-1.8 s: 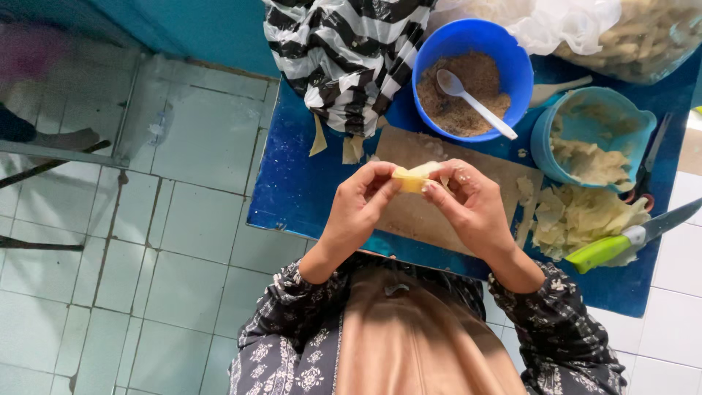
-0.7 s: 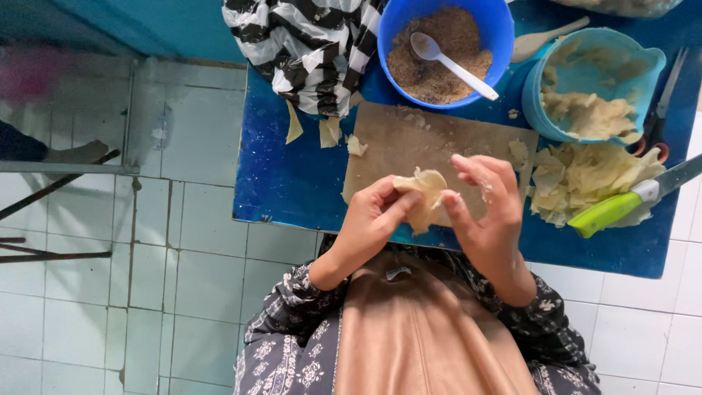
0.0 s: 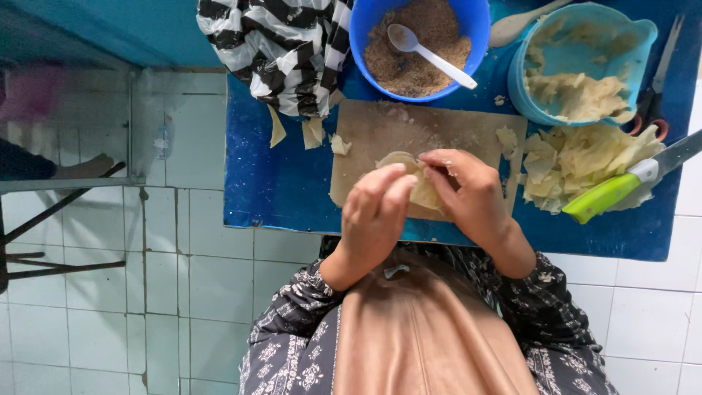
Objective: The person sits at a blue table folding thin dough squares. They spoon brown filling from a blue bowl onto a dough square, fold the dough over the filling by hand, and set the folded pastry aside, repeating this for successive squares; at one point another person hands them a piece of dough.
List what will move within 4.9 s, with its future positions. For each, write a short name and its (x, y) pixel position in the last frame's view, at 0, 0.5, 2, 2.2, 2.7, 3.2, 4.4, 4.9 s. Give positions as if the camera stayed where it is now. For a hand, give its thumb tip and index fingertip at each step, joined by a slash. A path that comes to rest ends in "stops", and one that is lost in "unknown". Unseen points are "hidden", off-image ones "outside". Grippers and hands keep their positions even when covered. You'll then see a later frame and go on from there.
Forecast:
thin dough sheet: (415, 180) (410, 172) (431, 170) (431, 159) (424, 163) (432, 164) (422, 159) (430, 178)
knife with green handle: (641, 173) (641, 173) (528, 254) (484, 248) (450, 185) (447, 177) hidden (537, 151)
left hand: (408, 189)/(410, 176) (434, 224)/(438, 177) (426, 208)/(428, 159) (424, 208)/(422, 153) (402, 204)/(411, 170) (433, 195)/(422, 151) (416, 183)/(419, 168) (402, 166)/(417, 167)
right hand: (429, 171)/(427, 158) (444, 159)/(442, 149) (542, 268)/(558, 219) (478, 269)/(490, 217) (464, 228)/(454, 180) (464, 225)/(454, 177) (503, 240)/(497, 196) (522, 183)/(526, 149)

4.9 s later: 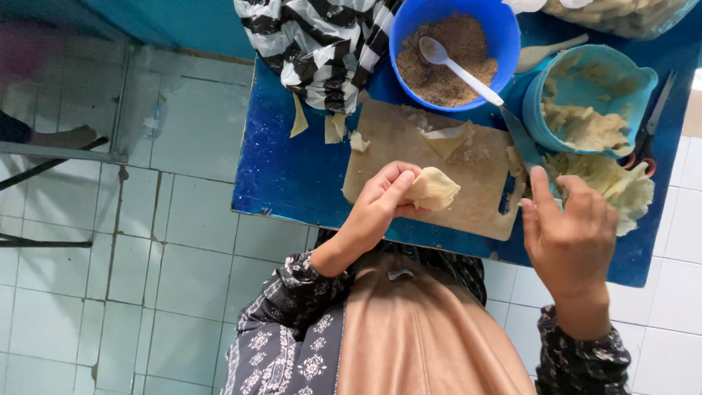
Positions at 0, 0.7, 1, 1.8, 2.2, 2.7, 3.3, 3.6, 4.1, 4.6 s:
thin dough sheet: (433, 189) (443, 181) (446, 196) (446, 186) (429, 179) (429, 179) (429, 179) (431, 179) (407, 188) (417, 197)
knife with green handle: (540, 173) (550, 200) (550, 200) (555, 203) (552, 200) (546, 192) (550, 195) (552, 202) (499, 246) (442, 215)
pale dough scrap: (335, 127) (335, 127) (335, 127) (335, 127) (335, 127) (359, 125) (348, 138) (340, 141) stops
left hand: (409, 173)/(422, 177) (430, 191)/(447, 178) (434, 199)/(441, 189) (449, 222)/(446, 167) (395, 170)/(386, 148) (345, 130)/(351, 127) (354, 150)/(349, 129) (419, 183)/(398, 183) (389, 182)/(386, 177) (405, 210)/(415, 179)
right hand: (521, 203)/(529, 171) (429, 222)/(436, 204) (464, 186)/(463, 172) (552, 240)/(575, 219) (556, 236)/(579, 212) (525, 215)/(545, 198) (497, 212)/(501, 196) (551, 237)/(576, 214) (489, 278)/(514, 231) (453, 259)/(448, 208)

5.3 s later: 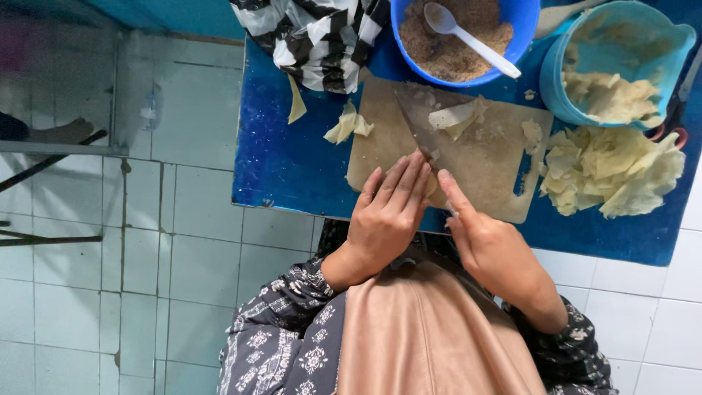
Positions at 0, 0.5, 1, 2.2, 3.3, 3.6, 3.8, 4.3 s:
thin dough sheet: (429, 183) (428, 191) (423, 174) (428, 178) (418, 162) (428, 165) (426, 165) (417, 162)
knife with green handle: (442, 178) (476, 216) (457, 214) (444, 196) (556, 184) (563, 153) (577, 187) (577, 187)
left hand: (424, 198)/(425, 162) (417, 187)/(415, 165) (415, 173)/(416, 166) (431, 204)/(420, 158) (401, 164)/(389, 141) (416, 155)/(416, 150) (427, 180)/(440, 152) (420, 143)/(430, 120)
right hand: (453, 230)/(451, 177) (475, 249)/(488, 200) (457, 254)/(464, 198) (448, 246)/(452, 191) (550, 217)/(571, 176) (528, 183)/(541, 151) (436, 169)/(432, 144) (477, 168)/(471, 149)

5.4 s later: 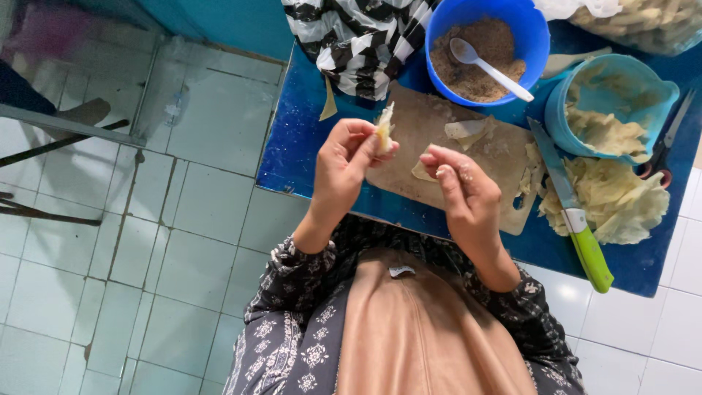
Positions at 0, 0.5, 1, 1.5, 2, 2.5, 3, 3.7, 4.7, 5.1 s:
thin dough sheet: (423, 170) (423, 170) (423, 170) (423, 170) (423, 170) (423, 170) (437, 160) (429, 162) stops
pale dough scrap: (384, 129) (427, 168) (431, 183) (438, 199) (439, 203) (435, 178) (421, 177) hidden hidden hidden
left hand: (375, 138)/(377, 133) (410, 171)/(410, 168) (416, 186)/(420, 162) (426, 204)/(431, 197) (420, 203)/(421, 195) (422, 177)/(410, 179) (408, 182)/(407, 169) (350, 124)/(354, 106) (414, 153)/(407, 147) (401, 166)/(404, 159)
right hand: (439, 171)/(431, 153) (451, 172)/(447, 165) (442, 188)/(438, 179) (440, 193)/(441, 186) (457, 201)/(458, 182) (454, 172)/(462, 162) (437, 214)/(421, 183) (428, 189)/(424, 178) (579, 158)/(578, 152) (585, 166)/(592, 157)

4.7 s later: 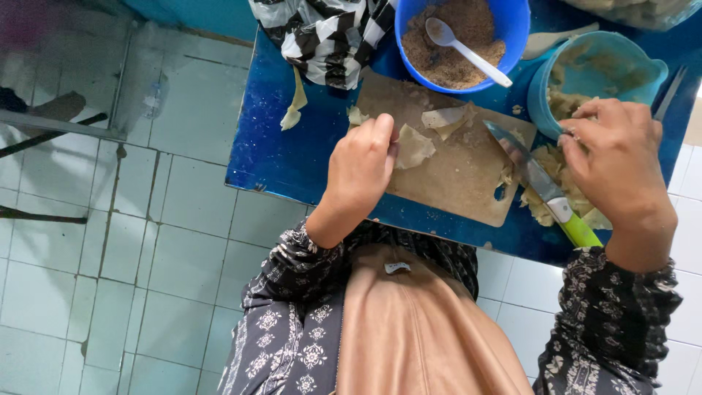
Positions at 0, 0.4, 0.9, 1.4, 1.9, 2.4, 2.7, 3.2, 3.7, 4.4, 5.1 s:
thin dough sheet: (412, 147) (412, 147) (415, 149) (408, 148) (412, 143) (412, 143) (412, 143) (412, 145) (394, 142) stops
left hand: (396, 142)/(388, 136) (383, 157)/(386, 149) (411, 182)/(405, 148) (398, 184)/(404, 146) (398, 169)/(402, 150) (393, 149)/(395, 143) (393, 150)/(388, 143) (393, 164)/(409, 134) (391, 210)/(392, 202) (388, 195)/(386, 183) (381, 192)/(379, 179)
right hand: (567, 142)/(565, 135) (572, 150)/(579, 141) (447, 165)/(409, 129) (444, 158)/(419, 121) (464, 146)/(446, 123) (484, 126)/(505, 116) (566, 142)/(570, 127) (564, 138)/(589, 145) (465, 178)/(438, 158) (451, 181)/(418, 150) (413, 195)/(407, 153)

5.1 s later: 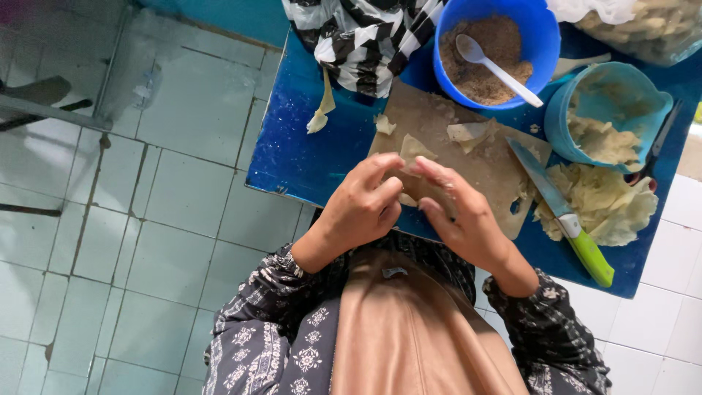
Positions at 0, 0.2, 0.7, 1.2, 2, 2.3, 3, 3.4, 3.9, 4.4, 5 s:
white plastic spoon: (497, 70) (497, 70) (497, 70) (497, 70) (492, 69) (489, 47) (485, 67) (490, 67) (526, 83) (510, 164) (484, 175)
left hand: (394, 199)/(395, 187) (397, 199)/(396, 190) (405, 171)/(399, 162) (402, 163)/(394, 165) (409, 166)/(399, 148) (413, 162)/(404, 152) (414, 163)/(401, 158) (418, 161)/(405, 154) (401, 160)/(403, 151) (400, 166)/(401, 143) (394, 169)/(404, 156)
right hand: (425, 204)/(423, 162) (406, 207)/(408, 159) (438, 170)/(464, 129) (431, 157)/(455, 109) (510, 91)/(528, 76) (492, 47)/(494, 41) (503, 70)/(492, 64) (516, 70)/(504, 61) (561, 93)/(552, 81) (552, 180)/(543, 169) (525, 188)/(518, 175)

